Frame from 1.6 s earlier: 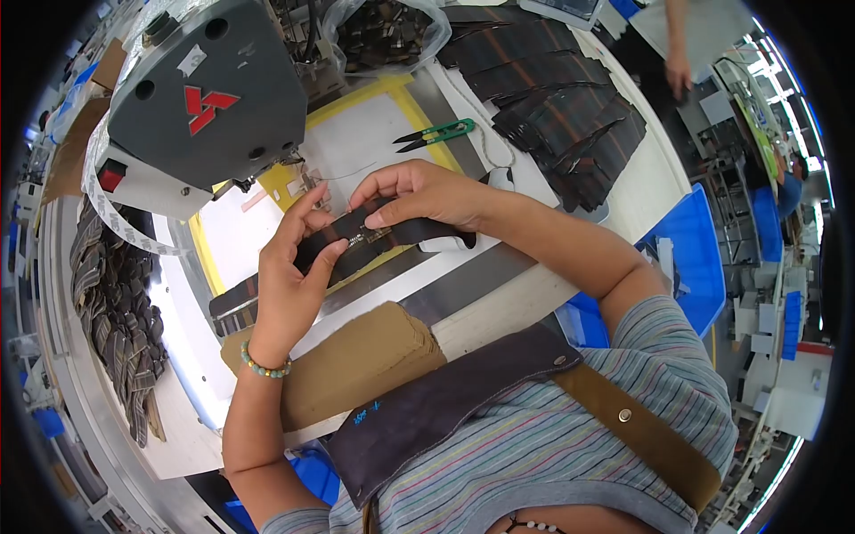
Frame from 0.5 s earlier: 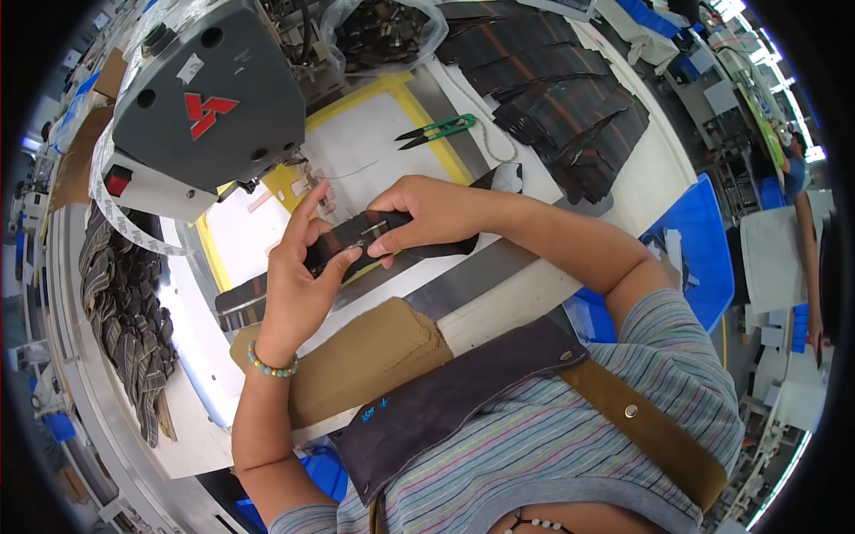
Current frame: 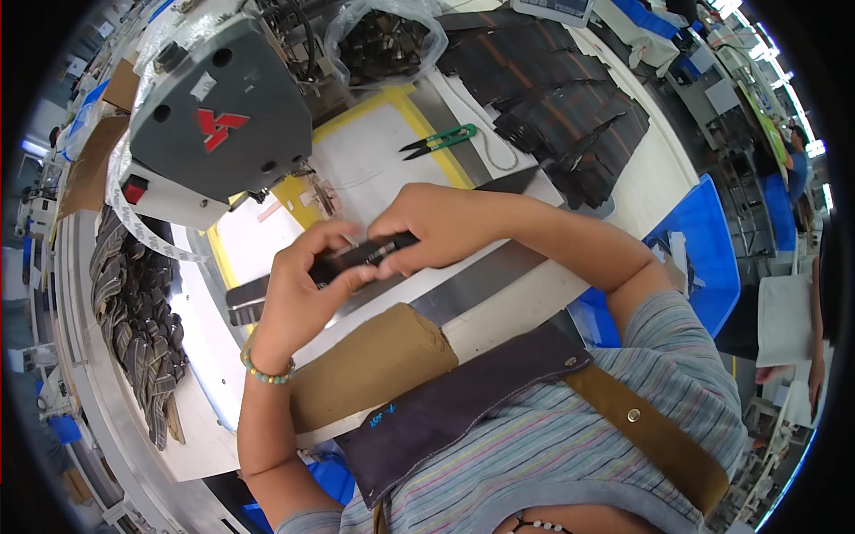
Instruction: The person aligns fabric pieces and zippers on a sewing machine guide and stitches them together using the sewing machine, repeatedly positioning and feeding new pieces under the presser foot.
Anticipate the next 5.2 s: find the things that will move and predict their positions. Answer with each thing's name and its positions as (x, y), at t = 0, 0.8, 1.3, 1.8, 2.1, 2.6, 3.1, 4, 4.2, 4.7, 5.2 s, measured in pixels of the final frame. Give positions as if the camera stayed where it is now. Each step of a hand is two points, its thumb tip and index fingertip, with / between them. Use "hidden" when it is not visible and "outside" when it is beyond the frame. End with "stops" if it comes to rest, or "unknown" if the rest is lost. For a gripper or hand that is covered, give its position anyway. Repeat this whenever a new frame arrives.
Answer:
dark striped fabric strip with zipper: (363, 254) (272, 287) (275, 282) (273, 288) (273, 287) (233, 322) (304, 285) (284, 230) (285, 230) (284, 236) (283, 228)
left hand: (367, 273)/(356, 233) (214, 305)/(201, 261) (223, 302)/(209, 266) (220, 302)/(207, 268) (216, 301)/(207, 268) (103, 369)/(96, 341) (270, 307)/(286, 268) (276, 219)/(268, 215) (277, 220)/(268, 212) (268, 222)/(262, 216) (271, 228)/(262, 218)
right hand: (388, 273)/(391, 262) (326, 309)/(326, 301) (333, 287)/(324, 281) (329, 301)/(347, 302) (333, 284)/(350, 295) (384, 282)/(395, 269) (319, 287)/(333, 285) (334, 183)/(322, 163) (326, 179)/(319, 170) (358, 194)/(345, 187) (360, 217)/(335, 208)

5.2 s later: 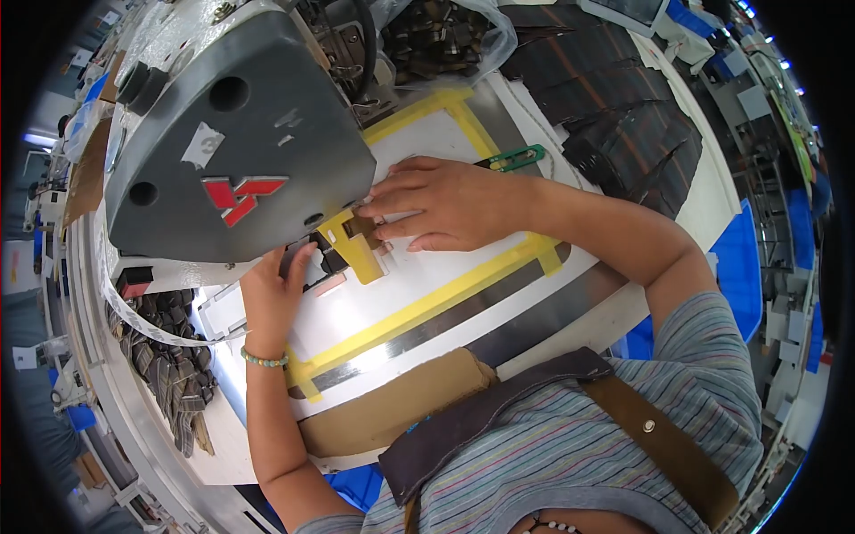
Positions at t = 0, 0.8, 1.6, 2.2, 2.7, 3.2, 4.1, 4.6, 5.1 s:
dark striped fabric strip with zipper: (321, 256) (305, 247) (313, 239) (314, 239) (318, 239) (335, 247) (341, 237) (333, 243) (335, 243)
left hand: (305, 252)/(293, 240) (269, 255)/(267, 250) (288, 248)/(283, 244) (283, 243)/(278, 241) (294, 241)/(287, 237) (324, 292)/(313, 278) (337, 296)/(326, 253) stops

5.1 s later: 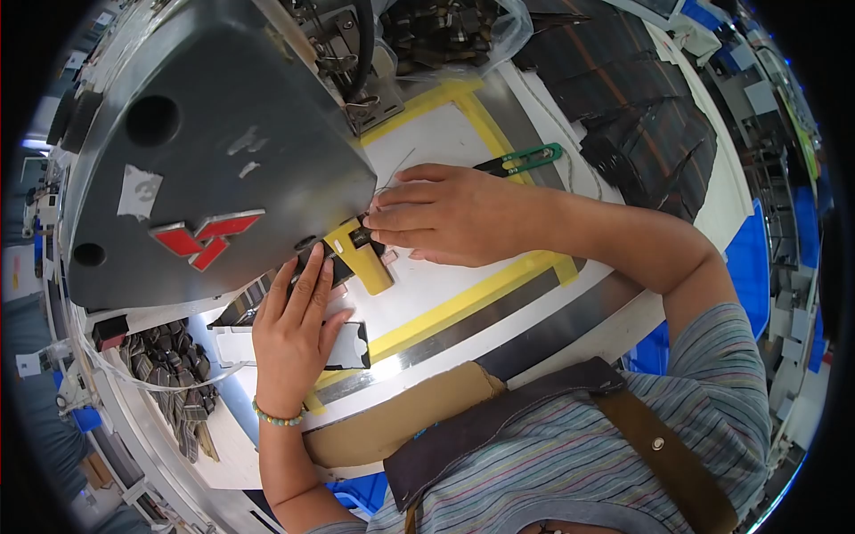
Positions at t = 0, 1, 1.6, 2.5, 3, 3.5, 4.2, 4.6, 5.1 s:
dark striped fabric strip with zipper: (331, 267) (334, 256) (331, 255) (341, 317) (320, 403) (320, 403) (316, 318) (269, 319) (272, 324)
small dark fabric tab: hidden hidden hidden hidden hidden (409, 306) (351, 242) (359, 223) (364, 238)
left hand: (343, 312)/(325, 263) (345, 315)/(326, 261) (344, 312)/(326, 261) (329, 309)/(324, 272) (324, 348)/(321, 314) (387, 303)/(398, 298) (318, 281)/(315, 270) (375, 299)/(357, 247) (370, 296)/(355, 246)
right hand: (412, 256)/(380, 234) (410, 235)/(387, 221) (410, 250)/(380, 231) (499, 77)/(479, 59) (467, 53)/(456, 46) (422, 313)/(402, 297) (391, 244)/(371, 236) (389, 247)/(379, 239) (408, 252)/(381, 228)

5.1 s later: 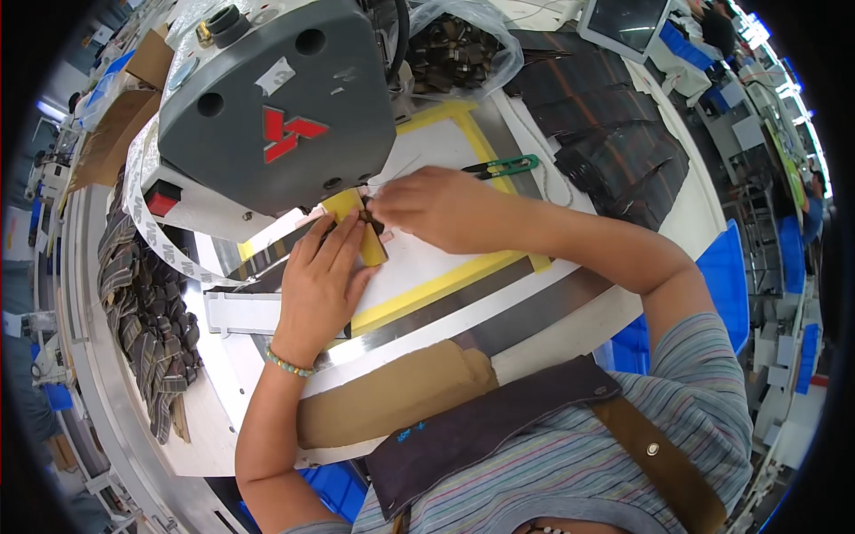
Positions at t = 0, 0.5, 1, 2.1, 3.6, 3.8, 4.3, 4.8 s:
dark striped fabric strip with zipper: (291, 248) (279, 253) (281, 235) (294, 246) (323, 267) (332, 261) (392, 238) (395, 232)
left hand: (367, 270)/(361, 221) (369, 270)/(359, 222) (365, 245)/(357, 197) (360, 275)/(360, 230) (349, 293)/(337, 292) (421, 306)/(422, 286) (382, 258)/(380, 228) (376, 256)/(377, 220)
right hand: (404, 233)/(384, 209) (406, 219)/(389, 175) (405, 196)/(386, 153) (411, 222)/(388, 182) (417, 290)/(384, 255) (398, 255)/(390, 268) (378, 193)/(384, 180) (383, 194)/(391, 186)

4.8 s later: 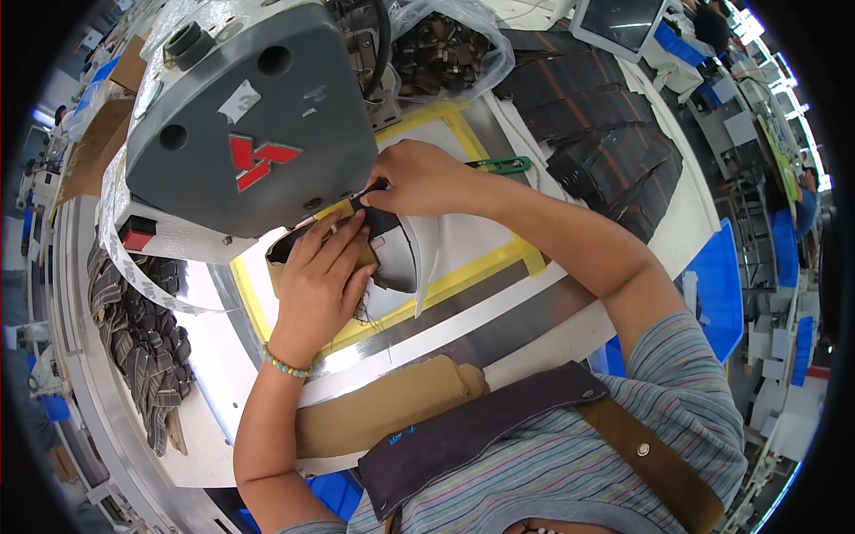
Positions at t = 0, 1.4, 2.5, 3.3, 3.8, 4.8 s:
dark striped fabric strip with zipper: (381, 251) (377, 248) (370, 231) (357, 234) (364, 248) (377, 255)
left hand: (364, 269)/(363, 232) (352, 260)/(361, 227) (335, 240)/(330, 207) (324, 223)/(315, 207) (334, 241)/(333, 230) (346, 217)/(334, 233)
right hand: (369, 205)/(377, 195) (412, 222)/(381, 226) (399, 199)/(368, 202) (396, 190)/(364, 187) (417, 194)/(382, 177) (419, 226)/(379, 231)

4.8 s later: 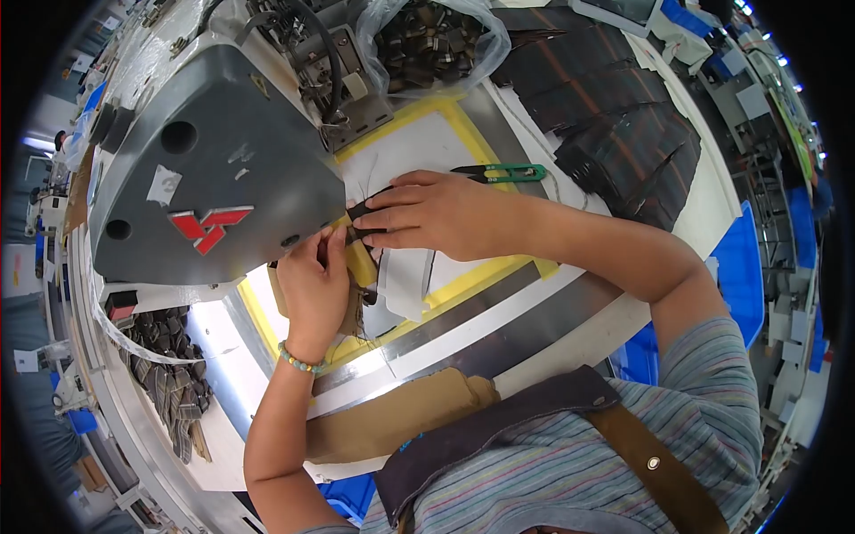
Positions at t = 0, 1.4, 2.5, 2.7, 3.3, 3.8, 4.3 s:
dark striped fabric strip with zipper: (377, 267) (378, 272) (375, 266) (375, 263) (358, 242) (355, 245) (362, 261)
left hand: (341, 231)/(331, 247) (355, 257)/(356, 213) (345, 272)/(335, 228) (347, 273)/(336, 226) (325, 269)/(319, 222) (320, 271)/(318, 219) (325, 276)/(322, 227)
right hand: (419, 233)/(378, 242) (415, 235)/(375, 234) (414, 233)/(372, 229) (411, 232)/(372, 229) (395, 203)/(361, 200) (393, 203)/(363, 203) (400, 214)/(361, 209)

